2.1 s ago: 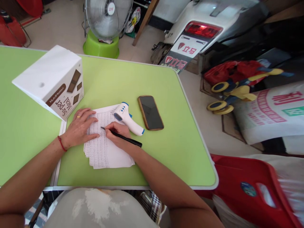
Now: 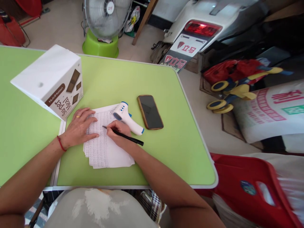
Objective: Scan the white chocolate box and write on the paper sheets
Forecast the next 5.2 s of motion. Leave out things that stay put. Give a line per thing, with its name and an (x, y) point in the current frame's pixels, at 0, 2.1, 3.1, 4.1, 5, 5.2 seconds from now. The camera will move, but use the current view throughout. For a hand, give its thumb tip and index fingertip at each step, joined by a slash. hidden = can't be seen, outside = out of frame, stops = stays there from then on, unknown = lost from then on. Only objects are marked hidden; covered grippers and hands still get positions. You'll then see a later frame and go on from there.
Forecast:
white chocolate box: (54, 81) (53, 82) (88, 103) stops
black pen: (124, 136) (115, 140) stops
white and blue handheld scanner: (127, 117) (123, 115) (103, 136) (103, 137) stops
left hand: (98, 134)/(97, 122) (68, 102)/(28, 87) (81, 114)/(74, 104) stops
right hand: (109, 129)/(108, 130) (123, 122)/(126, 114) (95, 149)/(97, 141) (94, 150)/(97, 147) stops

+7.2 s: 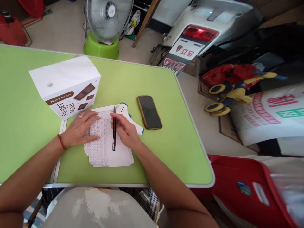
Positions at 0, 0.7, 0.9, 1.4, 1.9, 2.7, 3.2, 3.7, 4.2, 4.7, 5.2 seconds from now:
black pen: (114, 129) (126, 135) (125, 136) (123, 137) (125, 136) (125, 136) (125, 135) (126, 134) (127, 135) (124, 136) (124, 136)
right hand: (117, 124)/(109, 117) (109, 128)/(107, 126) (108, 129)/(105, 128) (107, 131)/(104, 131) (108, 130)/(105, 130) (109, 130)/(106, 130) (109, 128)/(107, 128) (110, 128)/(109, 128) (111, 129)/(110, 130) (108, 131)/(105, 131) (108, 131)/(105, 131)

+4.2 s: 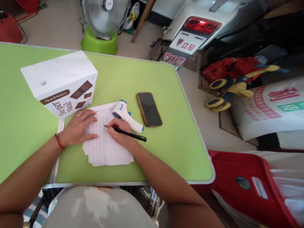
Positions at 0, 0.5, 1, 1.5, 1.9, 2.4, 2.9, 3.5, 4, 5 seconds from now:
black pen: (126, 133) (123, 134) (123, 134) (124, 134) (124, 135) (124, 134) (125, 135) (126, 133) (129, 133) (115, 146)
white and blue handheld scanner: (127, 116) (127, 116) (127, 116) (127, 116) (127, 116) (127, 116) (127, 116) (127, 116) (127, 116) (120, 112)
right hand: (110, 128)/(109, 129) (107, 129)/(103, 130) (107, 129)/(104, 130) (107, 129)/(104, 130) (107, 129)/(105, 129) (107, 129)/(104, 130) (108, 130)/(105, 131) (109, 128)/(106, 128) (110, 129)/(108, 130) (122, 120)/(122, 108)

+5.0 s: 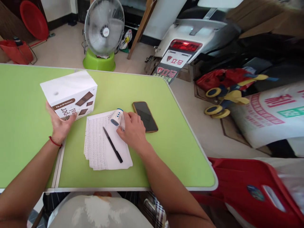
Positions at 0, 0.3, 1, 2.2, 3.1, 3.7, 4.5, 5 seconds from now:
white chocolate box: (73, 95) (74, 95) (90, 109) (91, 109) (91, 109) (89, 108) (71, 96) (71, 95)
black pen: (113, 145) (113, 145) (113, 145) (113, 145) (113, 145) (113, 145) (113, 145) (109, 135)
white and blue handheld scanner: (119, 119) (119, 119) hidden (102, 138) (103, 137) (111, 131) (122, 121) (127, 123)

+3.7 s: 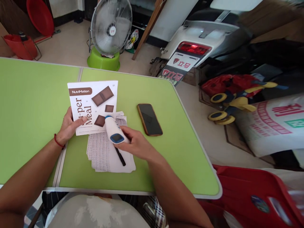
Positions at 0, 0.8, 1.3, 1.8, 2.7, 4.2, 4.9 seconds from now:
white chocolate box: (93, 107) (75, 93) stops
black pen: (118, 152) (118, 152) (114, 137) (128, 139) (124, 138) (126, 138) (129, 136)
white and blue handheld scanner: (115, 132) (126, 122) (131, 124) stops
left hand: (87, 118)/(82, 108) (78, 112)/(63, 98) (100, 137)/(105, 127) (102, 147)/(102, 130) stops
right hand: (113, 144)/(112, 134) (124, 129)/(124, 122) (114, 132)/(107, 127) (112, 131)/(107, 131) (109, 136)/(107, 135) (110, 135)/(108, 135) (112, 134)/(110, 134)

